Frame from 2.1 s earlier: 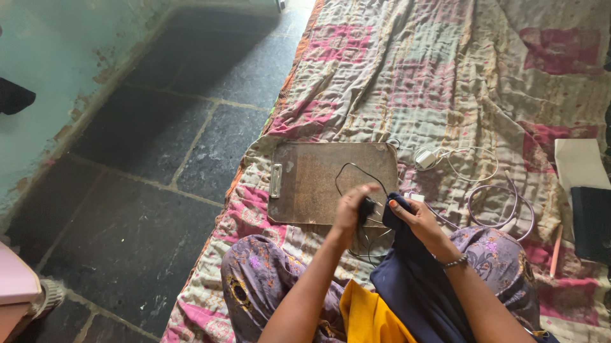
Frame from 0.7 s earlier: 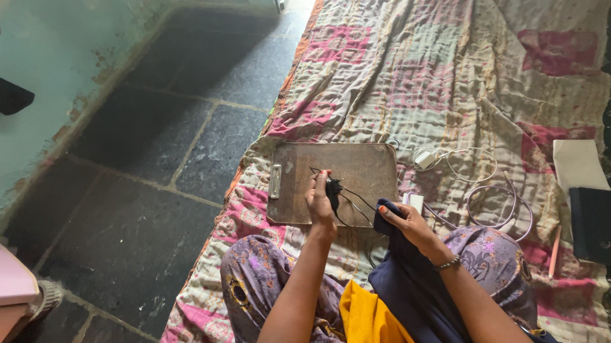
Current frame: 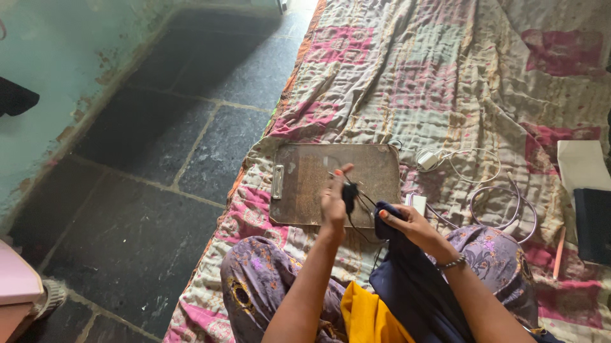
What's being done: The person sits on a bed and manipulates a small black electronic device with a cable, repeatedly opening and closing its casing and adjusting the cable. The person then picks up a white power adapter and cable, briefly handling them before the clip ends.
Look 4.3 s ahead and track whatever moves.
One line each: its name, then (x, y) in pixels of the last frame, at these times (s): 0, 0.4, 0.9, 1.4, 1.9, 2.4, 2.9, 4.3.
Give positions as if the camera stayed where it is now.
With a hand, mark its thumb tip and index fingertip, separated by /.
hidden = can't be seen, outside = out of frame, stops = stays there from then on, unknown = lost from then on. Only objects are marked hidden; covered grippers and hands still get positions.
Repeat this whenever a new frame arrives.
black charger with cable: (349, 195) (383, 218) (342, 193) (365, 202) (383, 214) (361, 202) (374, 208) (371, 203)
left hand: (340, 173)/(352, 168) (382, 195)/(391, 188) (331, 173)/(347, 169) (356, 179)/(371, 179) (378, 192)/(391, 192) (355, 179)/(370, 178) (369, 187)/(386, 192) (363, 185)/(376, 185)
right hand: (383, 215)/(381, 223) (388, 204)/(382, 208) (383, 210)/(381, 217) (380, 212)/(378, 220) (388, 212)/(382, 210) (392, 202)/(386, 208) (384, 212)/(376, 209) (385, 209)/(379, 214)

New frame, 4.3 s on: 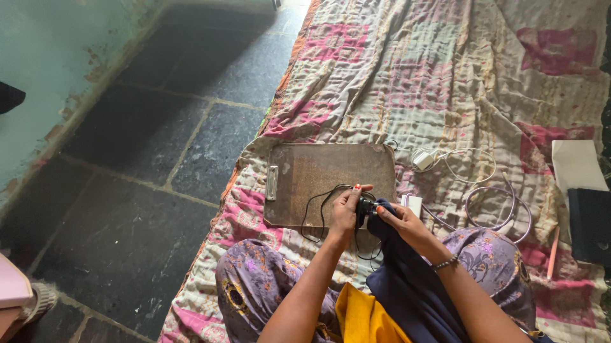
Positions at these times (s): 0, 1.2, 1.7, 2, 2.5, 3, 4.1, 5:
black charger with cable: (366, 205) (361, 211) (363, 210) (362, 206) (368, 200) (368, 204) (377, 195) (368, 188)
left hand: (358, 187)/(370, 187) (358, 192)/(356, 203) (358, 195)/(354, 192) (364, 195)/(352, 191) (375, 203)/(368, 192) (369, 213)/(366, 195) (378, 206)/(375, 193) (368, 195)/(360, 185)
right hand: (380, 210)/(374, 215) (403, 193)/(397, 200) (375, 229)/(371, 203) (371, 238)/(368, 207) (382, 210)/(383, 201) (402, 192)/(401, 185) (388, 209)/(381, 195) (407, 191)/(399, 198)

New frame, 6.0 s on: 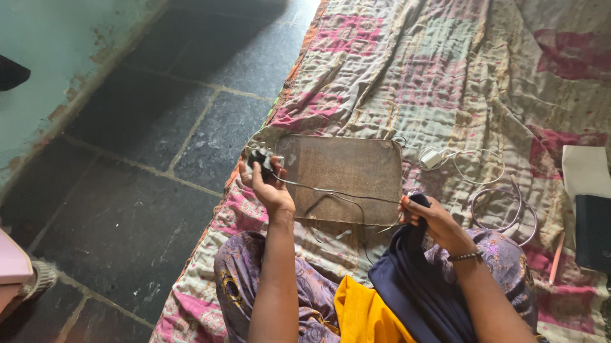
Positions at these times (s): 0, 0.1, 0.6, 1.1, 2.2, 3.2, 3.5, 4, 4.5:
black charger with cable: (261, 161) (281, 158) (393, 238) (386, 217) (341, 190) (218, 205) (277, 186) (380, 202) (376, 195)
navy blue cloth: (411, 278) (412, 278) (413, 282) (413, 282) (420, 301) (430, 297) stops
left hand: (256, 161)/(250, 156) (278, 159)/(272, 148) (397, 230)/(411, 217) (379, 209)/(408, 198) (334, 188)/(346, 176) (204, 207)/(214, 196) (270, 179)/(273, 156) (389, 213)/(378, 192) (377, 196)/(369, 177)
right hand: (404, 200)/(400, 209) (407, 194)/(401, 205) (423, 185)/(404, 194) (414, 189)/(402, 201) (392, 216)/(392, 213) (466, 212)/(458, 202) (478, 195)/(485, 199) (396, 218)/(394, 198) (413, 215)/(410, 208)

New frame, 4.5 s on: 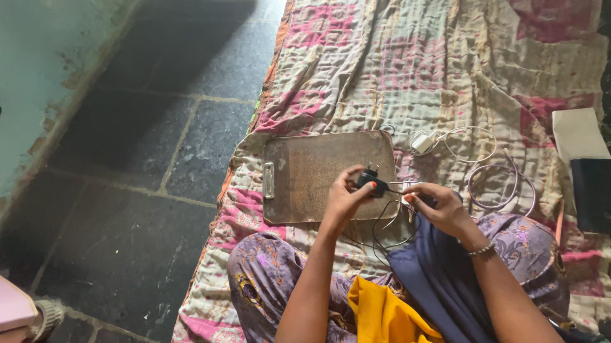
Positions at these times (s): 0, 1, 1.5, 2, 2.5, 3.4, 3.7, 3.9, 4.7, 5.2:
black charger with cable: (371, 184) (403, 211) (367, 191) (363, 188) (353, 182) (350, 176) (377, 188) (395, 205) (390, 197) (384, 193)
left hand: (372, 185)/(362, 168) (397, 221)/(401, 187) (371, 201)/(365, 170) (366, 194)/(356, 173) (356, 186)/(344, 166) (354, 183)/(343, 164) (373, 197)/(382, 175) (392, 213)/(404, 195) (388, 209)/(387, 185) (385, 202)/(376, 187)
right hand: (409, 198)/(406, 192) (409, 191)/(406, 187) (395, 211)/(390, 208) (402, 215)/(395, 207) (381, 224)/(377, 217) (381, 229)/(382, 225) (411, 198)/(411, 192) (420, 190)/(420, 185) (402, 200)/(395, 191) (391, 206)/(383, 203)

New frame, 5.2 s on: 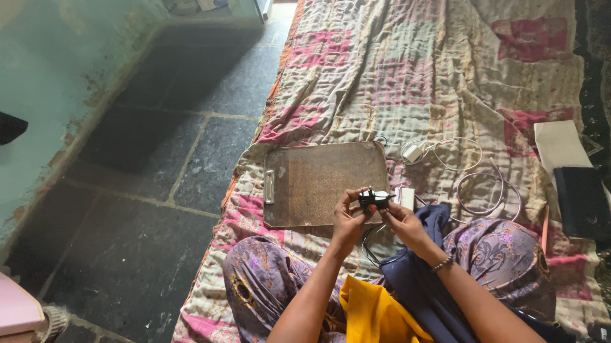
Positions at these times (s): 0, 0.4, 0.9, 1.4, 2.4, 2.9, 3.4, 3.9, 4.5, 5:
black charger with cable: (375, 199) (350, 187) (364, 189) (391, 208) (353, 183) (349, 184) (337, 181) (356, 188) (389, 217) (395, 219)
left hand: (375, 208)/(366, 193) (354, 191)/(341, 182) (368, 194)/(360, 176) (385, 219)/(393, 198) (353, 192)/(340, 178) (352, 191)/(339, 179) (334, 186)/(329, 179) (358, 195)/(355, 177) (382, 225)/(392, 208) (386, 226)/(395, 208)
right hand: (382, 213)/(376, 210) (370, 225)/(369, 226) (383, 217)/(383, 212) (408, 202)/(403, 194) (371, 223)/(366, 218) (373, 236)/(366, 224) (374, 234)/(364, 219) (392, 214)/(385, 207) (408, 204)/(401, 201) (403, 201)/(396, 207)

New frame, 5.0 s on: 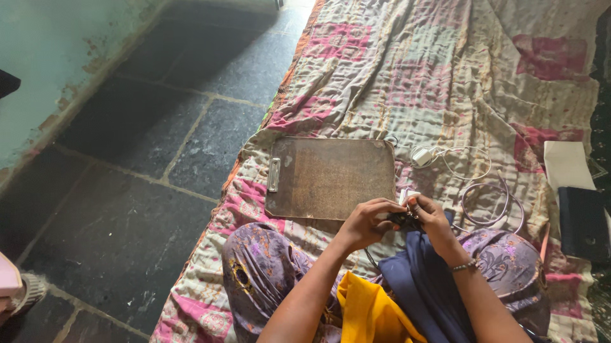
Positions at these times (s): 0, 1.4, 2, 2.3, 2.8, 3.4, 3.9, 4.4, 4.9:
black charger with cable: (403, 220) (372, 181) (391, 210) (393, 215) (390, 240) (398, 207) (352, 171) (283, 144) (374, 180)
left hand: (394, 225)/(406, 208) (372, 189)/(366, 175) (383, 217)/(395, 202) (384, 224)/(396, 206) (378, 244)/(397, 231) (382, 215)/(386, 195) (354, 178)/(347, 166) (285, 164)/(273, 156) (370, 191)/(363, 175)
right hand: (412, 202)/(404, 208) (388, 216)/(385, 207) (402, 210)/(403, 204) (405, 211)/(405, 204) (402, 238)/(401, 231) (407, 208)/(398, 205) (374, 224)/(369, 223) (393, 224)/(386, 215) (409, 199)/(406, 184)

